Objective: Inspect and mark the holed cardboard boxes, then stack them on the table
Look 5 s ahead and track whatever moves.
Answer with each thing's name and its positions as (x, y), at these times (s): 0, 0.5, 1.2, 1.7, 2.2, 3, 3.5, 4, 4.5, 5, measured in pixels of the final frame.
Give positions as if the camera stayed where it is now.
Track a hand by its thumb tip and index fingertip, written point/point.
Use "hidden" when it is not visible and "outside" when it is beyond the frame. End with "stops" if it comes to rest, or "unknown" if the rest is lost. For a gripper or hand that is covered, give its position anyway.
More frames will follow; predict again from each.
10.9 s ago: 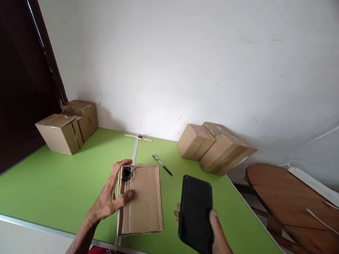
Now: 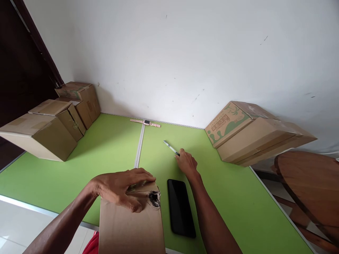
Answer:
taped cardboard box with a corner hole: (131, 222) (131, 237) (130, 251) (132, 251) (130, 233) (124, 249) outside outside outside (128, 249)
black smartphone: (181, 208) (181, 208) (181, 208) (181, 208) (181, 208) (180, 214) (169, 228) outside outside (198, 210)
black and clear pen: (172, 149) (218, 190) (202, 237) (234, 188) (165, 149) (164, 153) stops
left hand: (136, 214)/(156, 187) (135, 209)/(154, 184) (134, 211)/(152, 185) (133, 210)/(151, 184) (131, 208)/(150, 183) (131, 206)/(147, 182) (132, 206)/(143, 189) (139, 213)/(149, 189) (136, 210)/(151, 185) (134, 204)/(147, 182)
right hand: (173, 155)/(177, 154) (201, 174)/(192, 178) (160, 209)/(154, 206) (192, 174)/(183, 179) (164, 157)/(168, 155) (176, 207)/(176, 203) unknown

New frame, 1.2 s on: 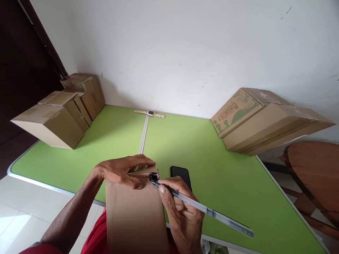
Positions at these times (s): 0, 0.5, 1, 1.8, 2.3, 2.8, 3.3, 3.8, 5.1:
taped cardboard box with a corner hole: (136, 215) (136, 216) (134, 203) (131, 212) (117, 215) (111, 215) (120, 214) (133, 213) (120, 210)
black smartphone: (181, 180) (181, 180) (181, 180) (182, 193) (170, 199) (141, 213) (164, 213) (197, 184) (189, 193)
black and clear pen: (201, 208) (236, 168) (169, 138) (168, 142) stops
left hand: (139, 189)/(155, 169) (138, 188)/(155, 168) (136, 187)/(154, 167) (136, 185)/(151, 166) (137, 184)/(147, 172) (143, 189)/(153, 172) (140, 188)/(155, 168) (139, 183)/(151, 166) (105, 167)/(118, 173)
right hand: (162, 187)/(157, 184) (195, 157)/(186, 163) (168, 146)/(172, 145) (178, 190)/(178, 187) unknown

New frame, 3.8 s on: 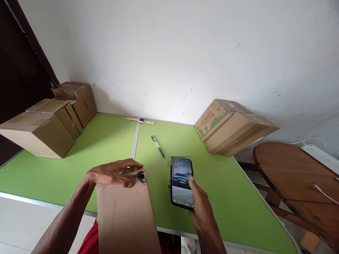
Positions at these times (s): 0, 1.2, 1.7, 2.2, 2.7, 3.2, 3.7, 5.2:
taped cardboard box with a corner hole: (126, 215) (116, 214) (78, 208) (36, 201) (54, 190) (28, 159) (22, 157) (22, 157)
narrow cardboard box with a hole and white label: (240, 135) (240, 135) (240, 135) (240, 135) (240, 135) (240, 135) (240, 135) (201, 152)
black smartphone: (182, 183) (175, 193) stops
left hand: (131, 187)/(142, 170) (97, 173)/(110, 179) unknown

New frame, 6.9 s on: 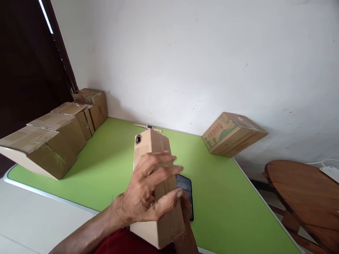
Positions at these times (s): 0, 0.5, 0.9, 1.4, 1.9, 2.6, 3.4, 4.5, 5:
narrow cardboard box with a hole and white label: (156, 190) (141, 201) (135, 207) (135, 193) (134, 196) (140, 195) (142, 208) (142, 200) (145, 202)
black and clear pen: (165, 154) (165, 154) (165, 154) (165, 154) (165, 154) (189, 150) (176, 194) (164, 156) (159, 157)
left hand: (179, 187)/(182, 167) (137, 184)/(133, 147) (138, 181)/(137, 158) (137, 168)/(138, 159) (137, 167)/(138, 161) (145, 189)/(145, 158) (151, 189)/(147, 163) (144, 182)/(140, 162) (146, 183)/(142, 161)

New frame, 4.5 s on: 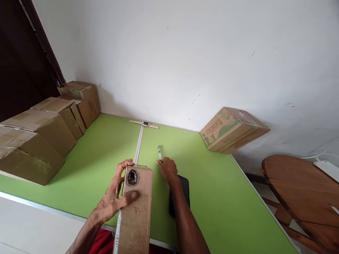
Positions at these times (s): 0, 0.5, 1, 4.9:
narrow cardboard box with a hole and white label: (134, 212) (137, 215) (135, 213) (92, 148)
left hand: (136, 191)/(133, 165) (139, 192)/(136, 164) (138, 194)/(135, 164) (99, 148)/(60, 129)

